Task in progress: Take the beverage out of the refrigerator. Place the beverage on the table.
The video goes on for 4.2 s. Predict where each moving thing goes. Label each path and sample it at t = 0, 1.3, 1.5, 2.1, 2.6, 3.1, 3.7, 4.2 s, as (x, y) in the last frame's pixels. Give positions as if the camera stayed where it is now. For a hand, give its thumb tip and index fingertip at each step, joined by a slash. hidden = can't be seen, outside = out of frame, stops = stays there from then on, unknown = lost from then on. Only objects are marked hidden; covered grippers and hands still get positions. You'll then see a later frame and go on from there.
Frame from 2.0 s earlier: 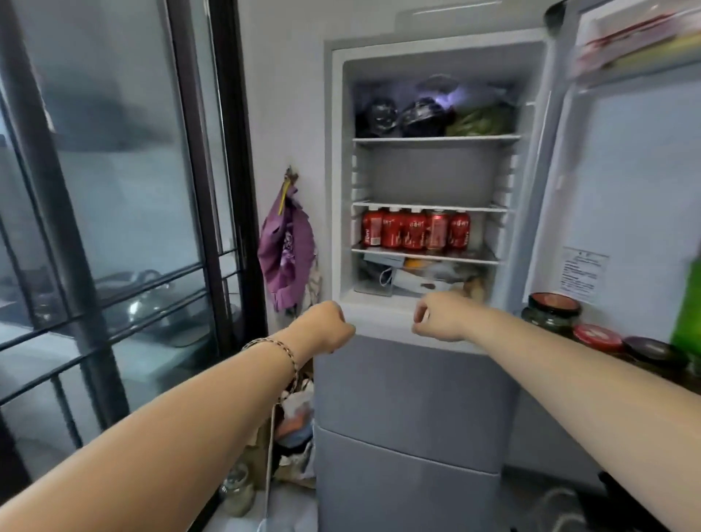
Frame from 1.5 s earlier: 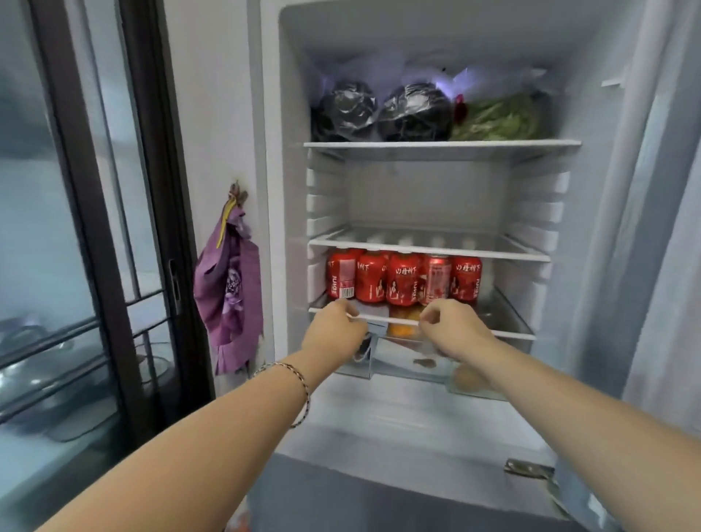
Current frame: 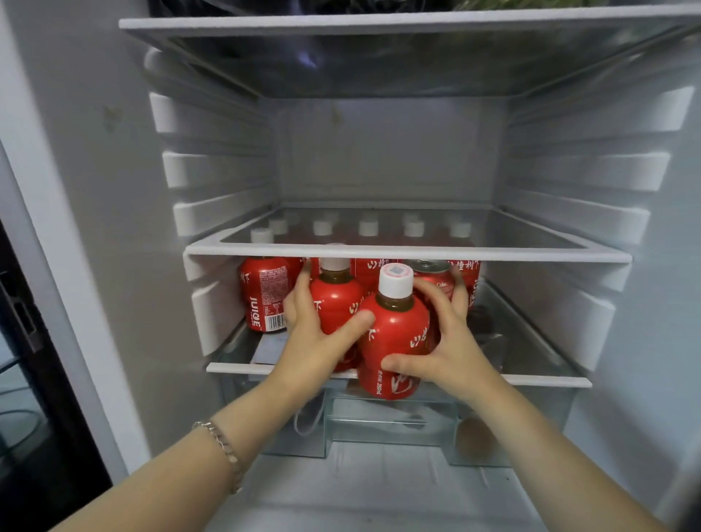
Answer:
two red juice bottles and a red can: (386, 327) (349, 399) outside hidden hidden hidden hidden hidden
left hand: (385, 313)/(318, 254) (358, 435)/(296, 294) outside/(179, 375) unknown
right hand: (373, 381)/(391, 286) (319, 486)/(337, 343) outside/(239, 456) unknown

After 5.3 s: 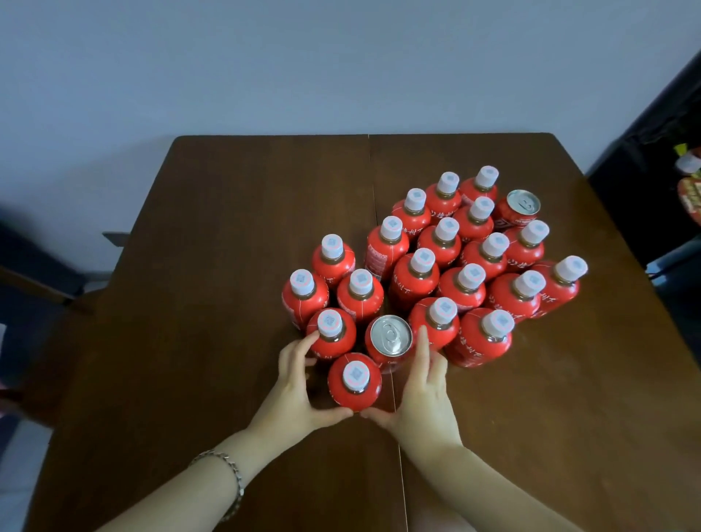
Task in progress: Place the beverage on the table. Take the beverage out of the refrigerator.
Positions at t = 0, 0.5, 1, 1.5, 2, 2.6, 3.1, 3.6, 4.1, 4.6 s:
two red juice bottles and a red can: (358, 353) (354, 348) (372, 407) hidden hidden hidden hidden hidden hidden hidden
left hand: (357, 415)/(324, 330) (342, 396)/(322, 329) (536, 369)/(518, 385) unknown
right hand: (356, 417)/(418, 320) (336, 408)/(387, 344) (569, 363)/(558, 364) unknown

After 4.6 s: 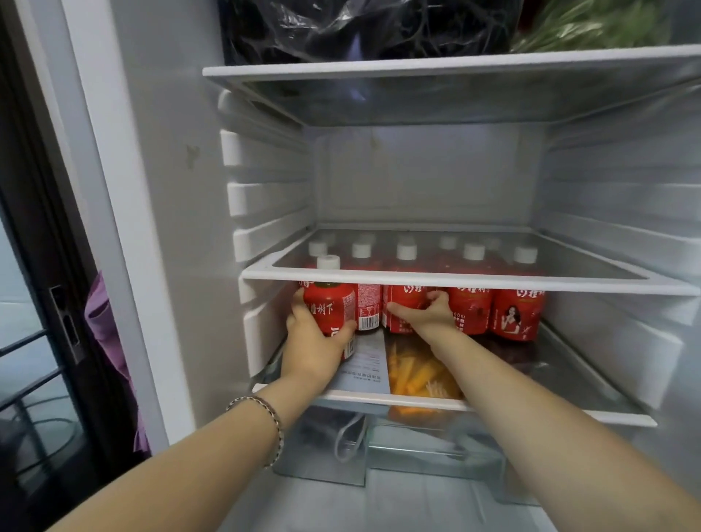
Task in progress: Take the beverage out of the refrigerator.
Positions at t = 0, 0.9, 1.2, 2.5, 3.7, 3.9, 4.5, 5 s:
three red juice bottles: (383, 307) (377, 323) (380, 321) (374, 360) (380, 364) (386, 362) (364, 394) (353, 425)
left hand: (354, 319)/(310, 285) (341, 304)/(311, 277) (367, 319)/(323, 273) (403, 401)/(371, 323) (398, 331)/(399, 327) (424, 323)/(421, 321) (353, 359)/(368, 365) (309, 439)/(367, 407)
right hand: (387, 305)/(426, 295) (426, 317)/(475, 304) (402, 310)/(442, 286) (369, 416)/(405, 316) (400, 373)/(390, 334) (415, 357)/(389, 341) (378, 397)/(376, 362) (371, 441)/(375, 374)

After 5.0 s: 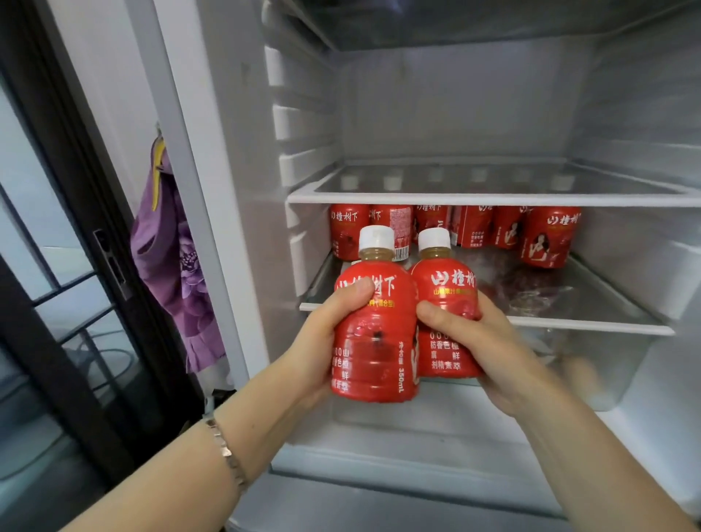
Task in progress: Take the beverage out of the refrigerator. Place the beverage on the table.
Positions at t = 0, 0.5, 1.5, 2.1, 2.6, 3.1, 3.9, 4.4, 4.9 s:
right hand: (421, 324)/(416, 282) outside/(304, 422) unknown

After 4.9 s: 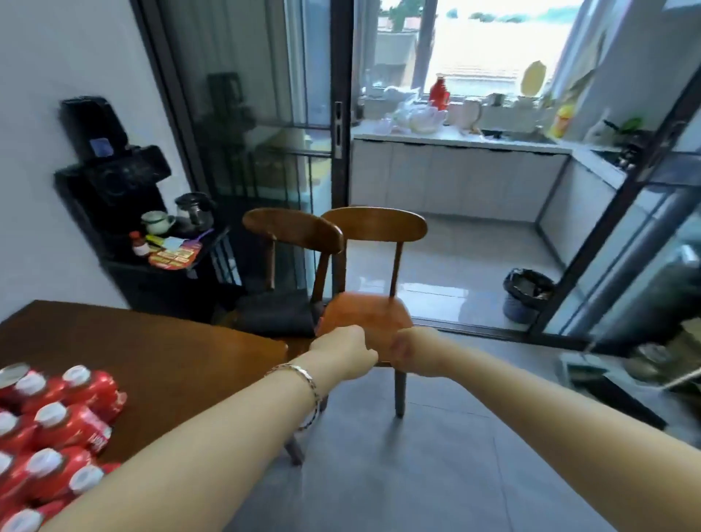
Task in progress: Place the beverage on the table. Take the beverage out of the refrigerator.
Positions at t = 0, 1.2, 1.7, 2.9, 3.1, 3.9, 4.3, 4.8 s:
left hand: (378, 346)/(367, 353) outside outside outside outside outside outside outside
right hand: (388, 359)/(390, 352) outside outside outside outside outside outside outside

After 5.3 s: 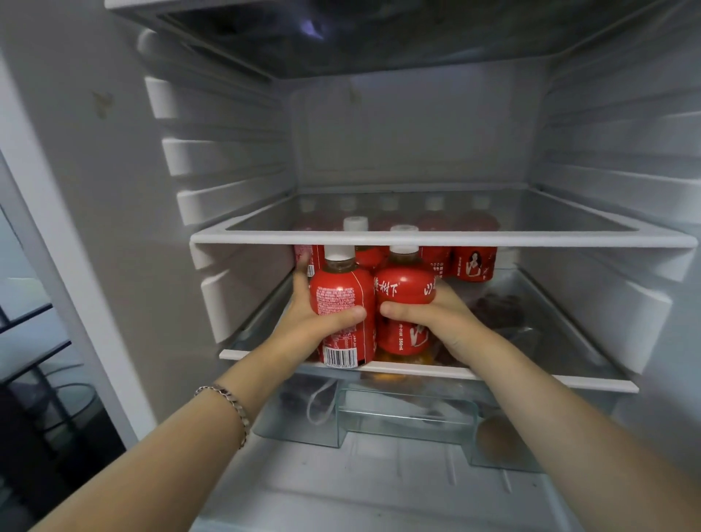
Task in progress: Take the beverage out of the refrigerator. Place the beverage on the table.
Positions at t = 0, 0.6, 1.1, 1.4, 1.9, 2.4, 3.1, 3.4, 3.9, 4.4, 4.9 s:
three red juice bottles: (369, 301) (359, 349) (274, 483) outside hidden hidden hidden hidden hidden hidden hidden
left hand: (373, 323)/(330, 264) (370, 390)/(340, 295) outside/(273, 395) outside unknown
right hand: (375, 310)/(384, 274) (367, 356)/(382, 298) (287, 520)/(324, 406) outside unknown

